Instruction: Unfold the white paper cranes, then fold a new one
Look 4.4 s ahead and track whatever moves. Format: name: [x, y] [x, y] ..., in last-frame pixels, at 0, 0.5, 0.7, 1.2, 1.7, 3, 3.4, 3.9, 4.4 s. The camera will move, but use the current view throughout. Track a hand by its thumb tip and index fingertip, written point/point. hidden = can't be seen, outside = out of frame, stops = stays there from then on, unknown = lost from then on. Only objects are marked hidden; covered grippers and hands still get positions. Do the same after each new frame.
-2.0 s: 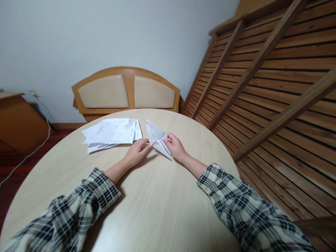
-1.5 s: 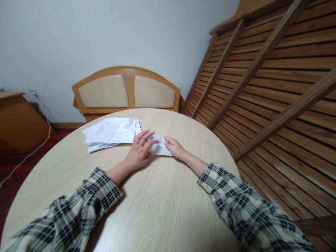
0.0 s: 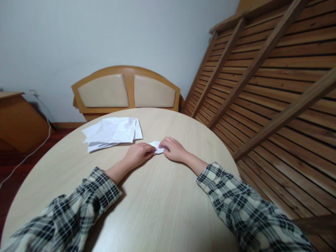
right hand: [165, 149]/[159, 149] [162, 154]/[160, 151] [161, 154]/[160, 151] [161, 149]/[161, 150] [161, 149]/[161, 149] [166, 149]/[161, 150] [168, 148]/[160, 152] [167, 148]/[161, 152] [165, 153]/[157, 159]

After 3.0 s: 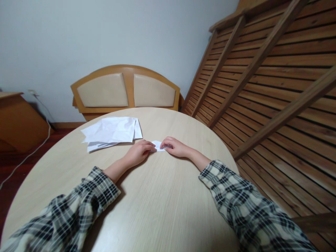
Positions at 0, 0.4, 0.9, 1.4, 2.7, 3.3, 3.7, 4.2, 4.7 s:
right hand: [166, 148]/[160, 150] [168, 147]/[160, 151] [167, 148]/[161, 152] [164, 153]/[156, 159] [166, 147]/[159, 149] [161, 153]/[158, 150] [160, 151]/[158, 151] [160, 150]/[159, 150] [161, 148]/[160, 149]

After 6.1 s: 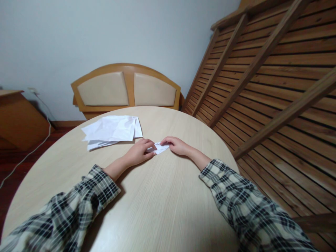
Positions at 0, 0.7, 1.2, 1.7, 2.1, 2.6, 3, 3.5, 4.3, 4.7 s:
left hand: [155, 153]/[156, 150] [155, 154]/[155, 149] [155, 153]/[155, 149] [156, 154]/[155, 149] [150, 147]/[152, 147] [152, 145]/[152, 149] [153, 148]/[153, 150] stops
right hand: [171, 146]/[160, 146] [163, 149]/[160, 148] [163, 150]/[161, 149] [163, 149]/[165, 150] [161, 146]/[160, 145] [163, 141]/[166, 142] [159, 147]/[163, 149] [160, 148]/[157, 147] [161, 150]/[157, 148] [158, 148]/[159, 149]

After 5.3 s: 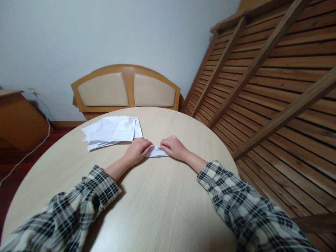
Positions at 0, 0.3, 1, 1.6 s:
left hand: [153, 146]/[151, 150] [151, 142]/[149, 146] [148, 139]/[147, 144] [148, 140]/[147, 143]
right hand: [159, 147]/[161, 149] [160, 145]/[161, 147] [161, 142]/[164, 146] [163, 140]/[166, 145]

